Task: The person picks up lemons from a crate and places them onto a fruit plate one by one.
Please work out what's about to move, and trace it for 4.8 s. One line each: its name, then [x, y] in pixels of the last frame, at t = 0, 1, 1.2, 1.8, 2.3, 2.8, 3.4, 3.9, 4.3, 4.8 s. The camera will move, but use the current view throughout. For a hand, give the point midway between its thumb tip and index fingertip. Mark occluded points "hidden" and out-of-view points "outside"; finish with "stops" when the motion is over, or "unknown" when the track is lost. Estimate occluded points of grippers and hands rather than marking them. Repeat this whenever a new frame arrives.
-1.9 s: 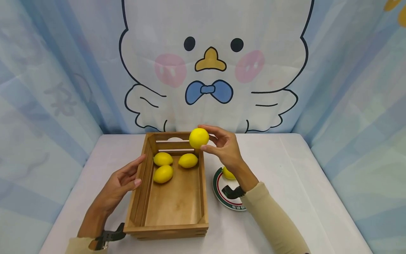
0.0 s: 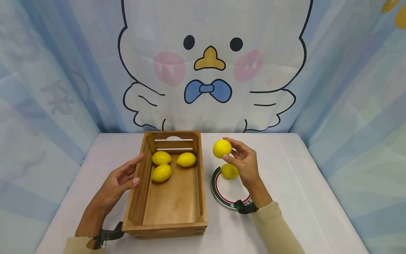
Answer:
yellow lemon: [222, 149] [231, 156] [234, 158] [240, 161] [243, 164] [246, 167] [248, 170] stops
right hand: [226, 147] [234, 154] [237, 155] [243, 159] [245, 161] [247, 164] [249, 166] stops

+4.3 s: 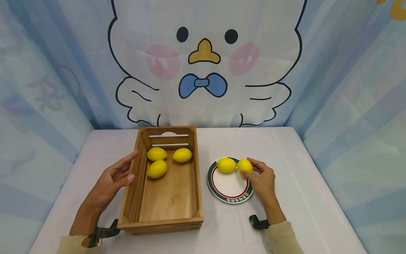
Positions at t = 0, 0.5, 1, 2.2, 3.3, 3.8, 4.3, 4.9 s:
yellow lemon: [245, 168] [243, 167] [242, 168] [239, 168] [236, 165] stops
right hand: [246, 164] [244, 162] [243, 162] [242, 166] [240, 162] [241, 162] [243, 158] [241, 154]

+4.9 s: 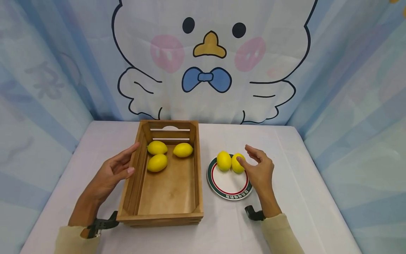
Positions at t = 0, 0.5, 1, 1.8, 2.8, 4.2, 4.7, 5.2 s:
right hand: [243, 151] [238, 147] [233, 142] [223, 138] [207, 136] [196, 135] [192, 135] [184, 137]

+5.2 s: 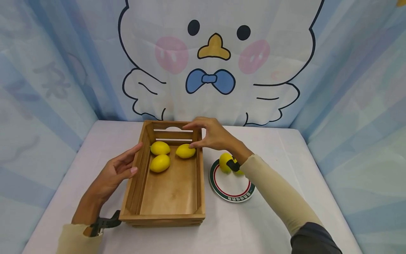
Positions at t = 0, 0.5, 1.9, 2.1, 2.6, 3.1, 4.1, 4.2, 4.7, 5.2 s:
yellow lemon: [185, 151] [185, 151] [185, 151] [185, 151] [187, 152] [188, 152] [183, 153] [181, 154] [176, 154] [172, 151]
right hand: [187, 138] [182, 143] [179, 152] [180, 152] [186, 152] [186, 154] [181, 155] [179, 155] [173, 155] [169, 152]

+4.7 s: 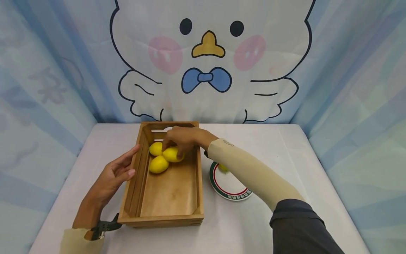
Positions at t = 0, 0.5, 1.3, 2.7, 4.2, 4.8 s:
yellow lemon: [173, 155] [168, 153] [162, 146] [162, 128] [166, 118] [171, 118]
right hand: [171, 155] [167, 152] [163, 145] [163, 127] [168, 116] [175, 116]

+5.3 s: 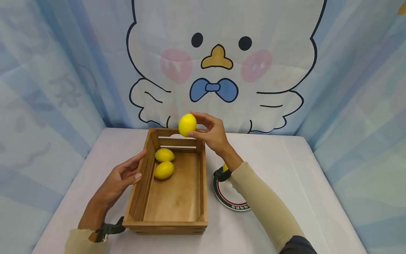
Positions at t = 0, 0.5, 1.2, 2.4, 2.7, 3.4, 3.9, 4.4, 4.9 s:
yellow lemon: [187, 125] [199, 129] [219, 140] [240, 161] [243, 165] [240, 177] [239, 184] stops
right hand: [191, 123] [203, 127] [223, 139] [244, 159] [246, 163] [242, 175] [239, 181] stops

